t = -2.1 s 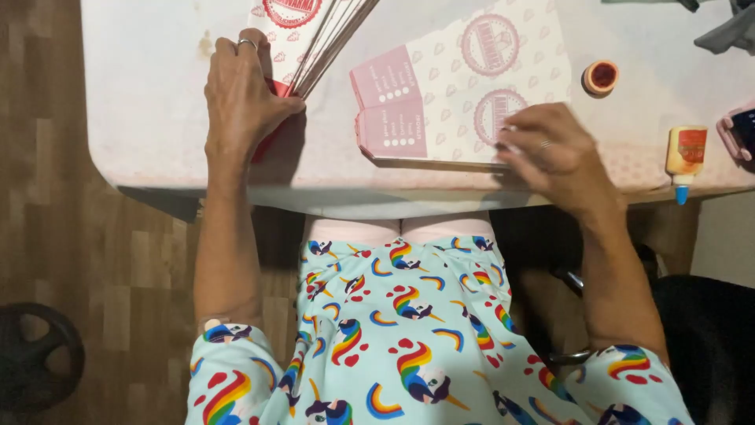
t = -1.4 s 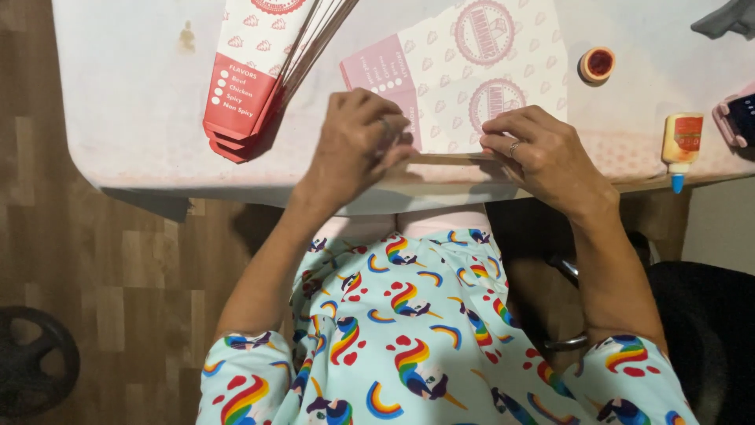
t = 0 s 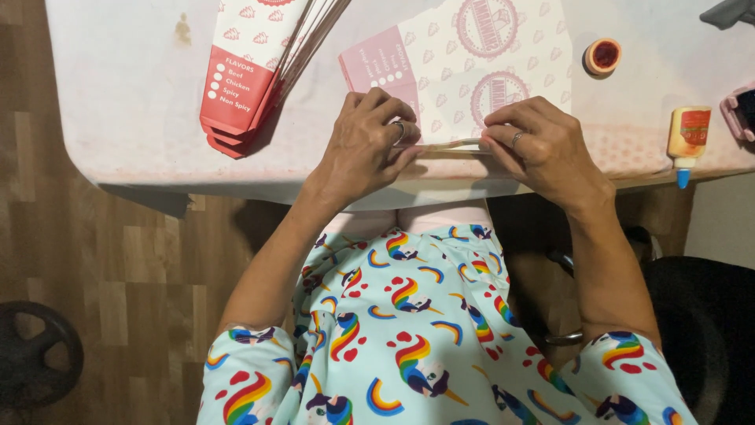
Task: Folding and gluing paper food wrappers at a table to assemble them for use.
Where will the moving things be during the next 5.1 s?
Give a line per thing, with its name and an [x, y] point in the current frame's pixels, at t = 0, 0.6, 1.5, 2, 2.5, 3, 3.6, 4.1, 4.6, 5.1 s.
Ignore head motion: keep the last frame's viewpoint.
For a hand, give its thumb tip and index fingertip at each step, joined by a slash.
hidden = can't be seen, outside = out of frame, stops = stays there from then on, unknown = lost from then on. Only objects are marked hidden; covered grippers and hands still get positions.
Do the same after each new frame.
left hand: [420, 149]/[412, 139] [417, 129]/[415, 131] [384, 135]/[367, 138] [382, 129]/[369, 136] [373, 126]/[365, 122] [393, 161]/[405, 139] [426, 179]/[429, 135] [424, 186]/[438, 134] [424, 193]/[461, 135] [421, 192]/[461, 134]
right hand: [482, 134]/[486, 135] [428, 141]/[431, 136] [423, 136]/[429, 139] [423, 134]/[430, 132] [428, 134]/[445, 131] [452, 135]/[465, 133] [459, 134]/[469, 127] [492, 131]/[501, 129] [490, 136]/[495, 126] [505, 133]/[521, 131]

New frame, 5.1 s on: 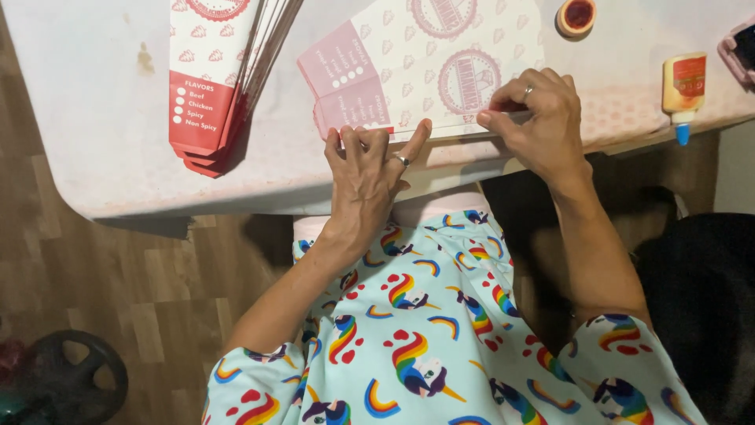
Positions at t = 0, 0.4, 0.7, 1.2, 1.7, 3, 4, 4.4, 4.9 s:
pink and white shawarma wrapper sheet: [423, 63] [426, 58] [428, 59] [422, 59] [422, 57] [407, 62] stops
small round orange and red jar: [576, 17] [576, 17] [576, 17] [469, 113] hidden [400, 126] [323, 124] [311, 124] [297, 123]
left hand: [405, 186]/[431, 123] [402, 182]/[429, 123] [405, 183]/[430, 122] [400, 182]/[427, 122] [401, 179]/[425, 120] [399, 168]/[380, 119] [339, 136]/[329, 130] [362, 132]/[359, 124] [301, 141]/[298, 120]
right hand: [480, 115]/[495, 110] [507, 107]/[532, 103] [579, 74]/[582, 71] [452, 133]/[465, 119] [453, 135]/[462, 126] [382, 147]/[383, 109] [427, 129]/[423, 124] [426, 135]/[426, 126] [424, 123]/[424, 124]

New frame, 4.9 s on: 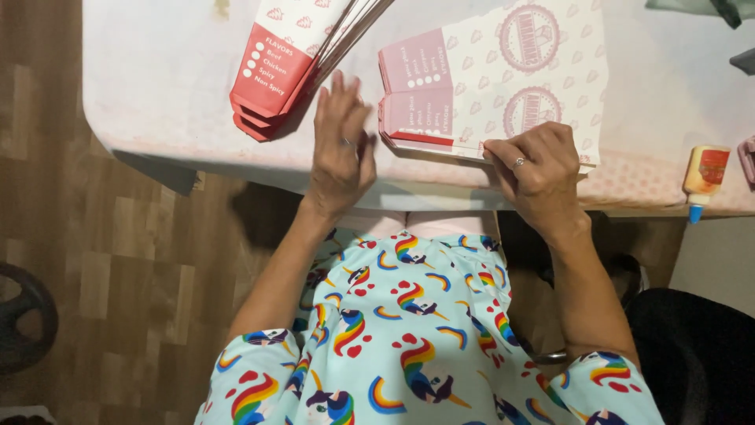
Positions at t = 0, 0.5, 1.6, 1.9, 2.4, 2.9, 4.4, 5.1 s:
pink and white shawarma wrapper sheet: [493, 86] [493, 86] [489, 80] [498, 94] [500, 101] [503, 101] stops
small round orange and red jar: [362, 111] [347, 106] stops
left hand: [361, 129]/[370, 108] [459, 174]/[469, 160] [482, 162]/[470, 127] [481, 162]/[469, 127] [441, 113]/[439, 112] [436, 118]/[428, 121] [447, 120]/[445, 126] [462, 125]/[459, 130]
right hand: [490, 144]/[490, 144] [486, 139]/[487, 144] [502, 5]/[510, 1] [474, 118]/[480, 121] [473, 122]/[475, 125] [507, 135]/[508, 136] [576, 147]/[575, 154] [574, 152]/[563, 148]

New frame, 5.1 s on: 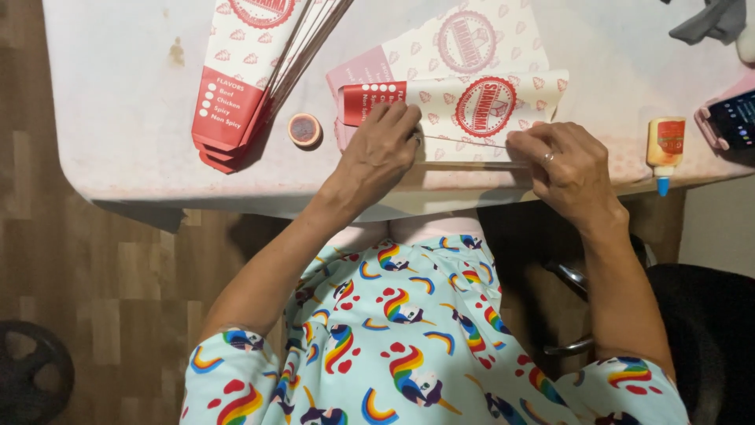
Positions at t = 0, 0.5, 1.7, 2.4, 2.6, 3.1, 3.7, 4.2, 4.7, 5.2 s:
pink and white shawarma wrapper sheet: [451, 110] [451, 109] [442, 103] [450, 106] [448, 106] [450, 105] [455, 107] [453, 108] [435, 50] [257, 42]
small round orange and red jar: [304, 130] [304, 130] [419, 95] [525, 76] [530, 74] [543, 71] [563, 76] [579, 80] [585, 84] [591, 75]
left hand: [414, 133]/[412, 138] [410, 136]/[422, 130] [458, 186]/[455, 144] [464, 185]/[460, 127] [464, 184]/[458, 129] [464, 187]/[461, 126] [461, 192]/[458, 149] [425, 141]/[459, 123] [390, 86]/[384, 88] [303, 109]/[247, 58]
right hand: [525, 144]/[513, 142] [541, 152]/[499, 142] [415, 107]/[406, 95] [522, 91]/[519, 71] [451, 100]/[436, 77] [534, 82]/[535, 65] [360, 109]/[353, 98] [578, 80]/[575, 64] [577, 81]/[578, 66] [586, 86]/[588, 60]

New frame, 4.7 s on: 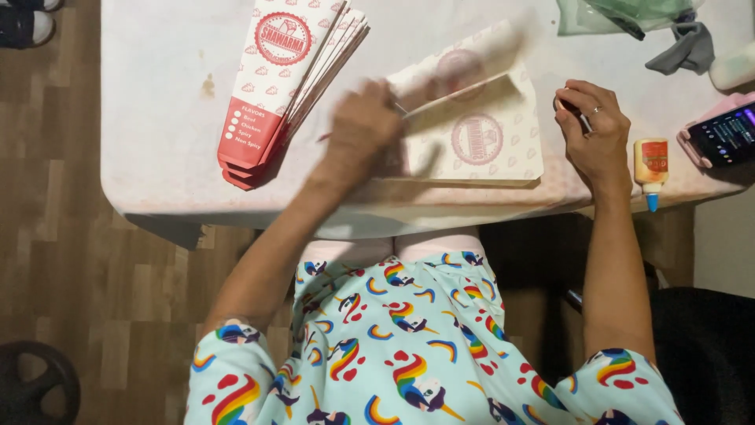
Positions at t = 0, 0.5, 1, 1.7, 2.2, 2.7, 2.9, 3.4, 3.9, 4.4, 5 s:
pink and white shawarma wrapper sheet: [431, 80] [276, 76] [279, 73] [275, 84] [277, 86] [281, 85] [274, 83] [274, 86] [278, 89] [267, 89] [288, 88]
stack of folded red and white wrappers: [271, 90] [271, 90] [281, 82] [289, 90] [289, 91] [292, 91] [284, 88] [282, 91] [283, 93] [270, 92] [288, 93]
left hand: [392, 111]/[386, 113] [314, 132]/[267, 90] [325, 116]/[257, 47] [313, 106]/[253, 54] [317, 113]/[261, 62] [328, 114]/[264, 59] [322, 118]/[266, 58] [317, 126]/[257, 64] [320, 123]/[254, 60] [324, 106]/[270, 54] [320, 99]/[275, 56]
right hand: [560, 106]/[560, 93] [569, 110]/[568, 87] [501, 117]/[508, 95] [263, 32]/[269, 31] [276, 33]/[275, 36] [270, 34]/[276, 41] [301, 88]/[271, 44] [337, 99]/[258, 46] [334, 100]/[259, 47] [284, 78]/[249, 52] [296, 16]/[315, 27]

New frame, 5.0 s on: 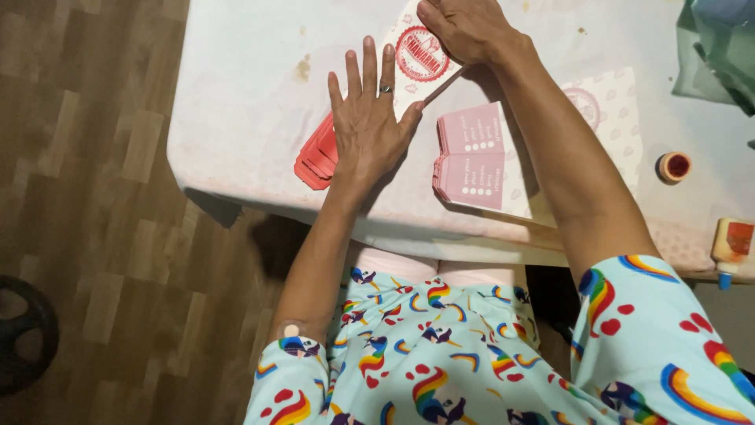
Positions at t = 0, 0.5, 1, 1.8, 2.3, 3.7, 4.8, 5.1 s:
pink and white shawarma wrapper sheet: [533, 156] [533, 156] [544, 144] [542, 144] [541, 145] [543, 146] [546, 150] [548, 151]
left hand: [421, 101]/[389, 45] [424, 94]/[395, 68] [505, 200]/[498, 190] [500, 199]/[497, 196] [502, 200]/[499, 195] [510, 199]/[499, 196] [480, 192]/[472, 191] [472, 193]/[462, 192]
right hand: [419, 7]/[425, 20] [558, 153]/[564, 127] [567, 215]/[574, 207] [569, 213]/[575, 209] [570, 215]/[573, 209] [552, 211]/[560, 205] [511, 201]/[514, 205] [512, 202]/[515, 205]

